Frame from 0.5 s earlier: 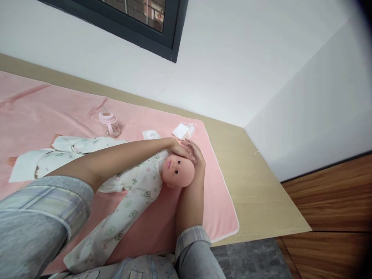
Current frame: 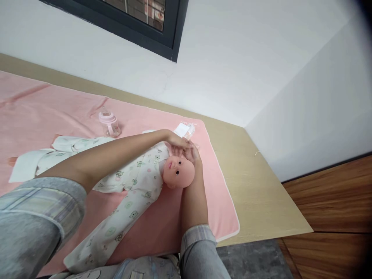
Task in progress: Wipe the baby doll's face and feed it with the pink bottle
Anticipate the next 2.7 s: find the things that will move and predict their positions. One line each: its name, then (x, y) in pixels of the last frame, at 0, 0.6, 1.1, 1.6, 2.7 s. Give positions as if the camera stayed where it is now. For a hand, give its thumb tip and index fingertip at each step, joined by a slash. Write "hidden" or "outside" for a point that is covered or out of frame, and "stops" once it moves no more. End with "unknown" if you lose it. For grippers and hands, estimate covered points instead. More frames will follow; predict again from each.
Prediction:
folded white wipe: (182, 130) (181, 131) (175, 129) (164, 161) (164, 167)
left hand: (194, 149)/(187, 156) (187, 131)/(178, 136) (177, 128)/(176, 129) (168, 160)/(170, 160) (167, 165)/(168, 168)

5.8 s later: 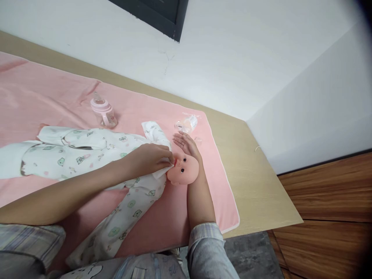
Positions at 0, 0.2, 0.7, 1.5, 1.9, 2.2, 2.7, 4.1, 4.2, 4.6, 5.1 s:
folded white wipe: (163, 169) (162, 168) (165, 164) (168, 170) (169, 167) (168, 163) (139, 122) (185, 123) stops
left hand: (169, 162)/(169, 165) (168, 160)/(167, 164) (171, 155)/(168, 159) (174, 161)/(174, 164) (174, 158)/(174, 161) (173, 153)/(175, 157) (137, 114)/(141, 111) (87, 110)/(90, 93) (90, 111)/(92, 93) unknown

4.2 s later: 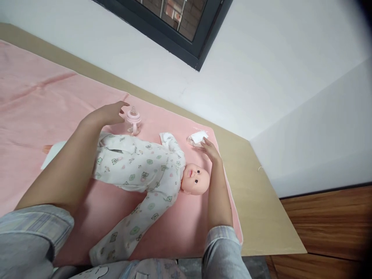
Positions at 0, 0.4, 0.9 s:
right hand: (201, 142)/(203, 137) (212, 148)/(212, 145) (205, 155)/(214, 150)

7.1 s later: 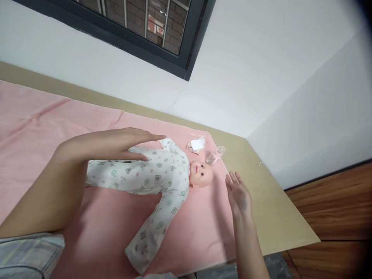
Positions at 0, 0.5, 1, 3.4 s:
pink baby bottle: (214, 157) (214, 157) (215, 156) (139, 137)
clear bottle cap: (221, 150) (221, 149) (222, 149) (208, 156)
left hand: (147, 156)/(162, 138) (176, 160)/(190, 145) (177, 158)/(191, 144) (130, 136)/(130, 116)
right hand: (232, 181)/(234, 173) (214, 154)/(223, 143) (215, 153)/(226, 143) (211, 152)/(214, 149)

